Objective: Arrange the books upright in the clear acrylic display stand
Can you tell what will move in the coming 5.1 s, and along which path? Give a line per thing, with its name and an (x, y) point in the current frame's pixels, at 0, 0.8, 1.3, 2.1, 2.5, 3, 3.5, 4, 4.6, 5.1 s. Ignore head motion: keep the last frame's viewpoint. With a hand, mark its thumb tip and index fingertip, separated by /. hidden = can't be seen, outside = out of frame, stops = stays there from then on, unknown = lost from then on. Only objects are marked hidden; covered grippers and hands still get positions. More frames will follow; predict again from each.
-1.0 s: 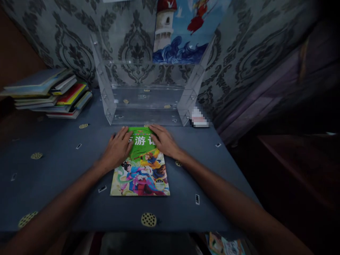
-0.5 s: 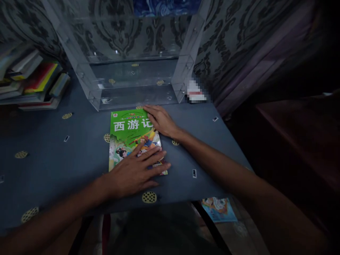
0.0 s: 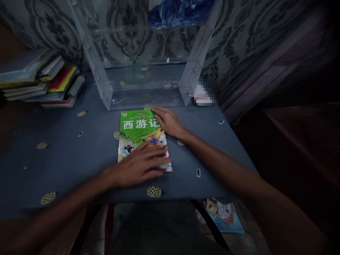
green illustrated paperback book: (143, 138) (142, 140) (142, 140) (143, 138) (145, 127) (141, 114) (142, 113) (143, 114) (143, 117) (143, 124)
left hand: (160, 172)/(170, 161) (129, 133)/(127, 122) (127, 131)/(129, 126) (122, 127)/(123, 123) (113, 107)/(122, 106) (98, 90)/(114, 90) (98, 90)/(118, 94) (88, 42)/(110, 75) (195, 84)/(181, 74) unknown
right hand: (155, 115)/(148, 109) (151, 160)/(148, 136) (152, 162)/(150, 133) (159, 141)/(158, 124) (166, 117)/(158, 114) (167, 100)/(159, 101) (167, 89)/(156, 88) (178, 38)/(166, 47) (154, 137)/(150, 128) (170, 127)/(160, 116)

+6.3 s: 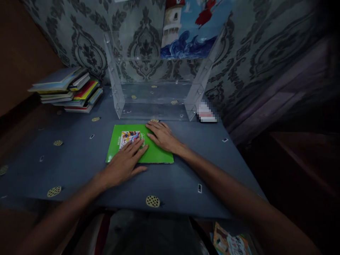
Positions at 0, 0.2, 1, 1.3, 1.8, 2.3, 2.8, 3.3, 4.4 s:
green illustrated paperback book: (140, 143) (139, 143) (139, 144) (140, 144) (143, 153) (143, 154) (144, 154) (144, 152) (145, 158)
left hand: (147, 165)/(149, 146) (146, 163)/(148, 148) (143, 150)/(144, 138) (134, 134)/(134, 126) (136, 143)/(128, 142) (147, 131)/(148, 126) (146, 130)/(148, 125) (142, 128)/(144, 124) (141, 131)/(144, 126)
right hand: (147, 133)/(144, 126) (147, 134)/(144, 126) (154, 152)/(152, 140) (161, 163)/(157, 150) (166, 135)/(159, 131) (159, 134)/(158, 128) (155, 155)/(155, 141) (154, 153)/(153, 138) (160, 172)/(154, 158)

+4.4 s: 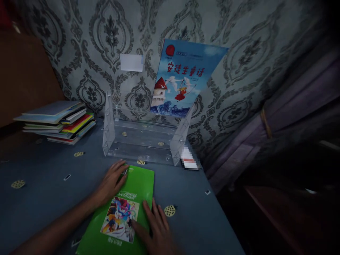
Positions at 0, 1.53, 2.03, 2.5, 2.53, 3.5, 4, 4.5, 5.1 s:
green illustrated paperback book: (123, 210) (126, 197) (125, 197) (133, 191) (134, 188) (139, 188) (137, 198) (137, 201) (136, 204)
right hand: (139, 232)/(134, 210) (134, 229)/(139, 200) (134, 232)/(140, 201) (146, 209)/(142, 189) (145, 204)/(142, 185) (157, 183)/(151, 185) (153, 183)/(147, 182) (158, 180)/(142, 180) (157, 180)/(137, 179)

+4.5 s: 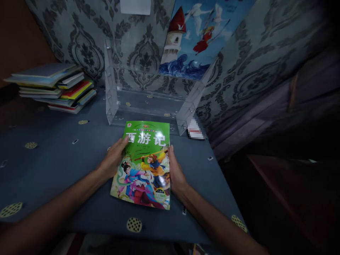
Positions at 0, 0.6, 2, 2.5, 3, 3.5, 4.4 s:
green illustrated paperback book: (144, 162) (143, 165) (137, 172) (133, 172) (109, 171) (115, 166) (118, 166)
left hand: (132, 136)/(134, 138) (142, 155)/(140, 143) (145, 156)/(154, 138) (152, 183)/(151, 159) (136, 180)/(138, 159) (145, 167)/(144, 156) (145, 166)/(144, 154)
right hand: (166, 144)/(149, 145) (165, 144)/(145, 145) (159, 160)/(151, 142) (150, 161)/(144, 151) (156, 153)/(151, 153) (159, 153)/(151, 148) (159, 154)/(151, 148)

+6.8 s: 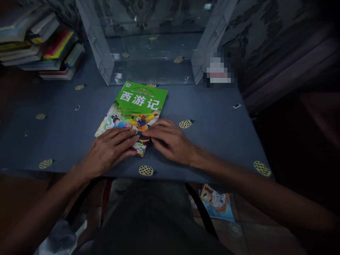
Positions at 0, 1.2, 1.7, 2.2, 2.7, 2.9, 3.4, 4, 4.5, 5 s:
green illustrated paperback book: (134, 117) (136, 127) (142, 111) (142, 89) (143, 85) (144, 82) (152, 67) hidden hidden outside
right hand: (152, 138)/(139, 137) (150, 118)/(153, 100) (171, 84)/(162, 86) (178, 79)/(166, 71) (182, 70)/(172, 76) (176, 70)/(170, 68) (190, 40)/(182, 39) unknown

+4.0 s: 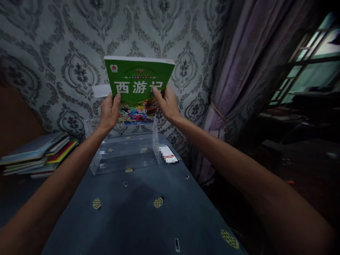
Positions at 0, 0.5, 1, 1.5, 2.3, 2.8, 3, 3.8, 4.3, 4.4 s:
green illustrated paperback book: (138, 96) (139, 103) (140, 112) (140, 119) stops
left hand: (120, 92)/(122, 97) (125, 101)/(127, 106) (126, 108)/(128, 112) (126, 116)/(123, 118) (126, 116)/(120, 115) (126, 116)/(122, 116) (126, 116)/(121, 117) (126, 113)/(122, 116) (126, 110)/(124, 109) (126, 110)/(124, 110)

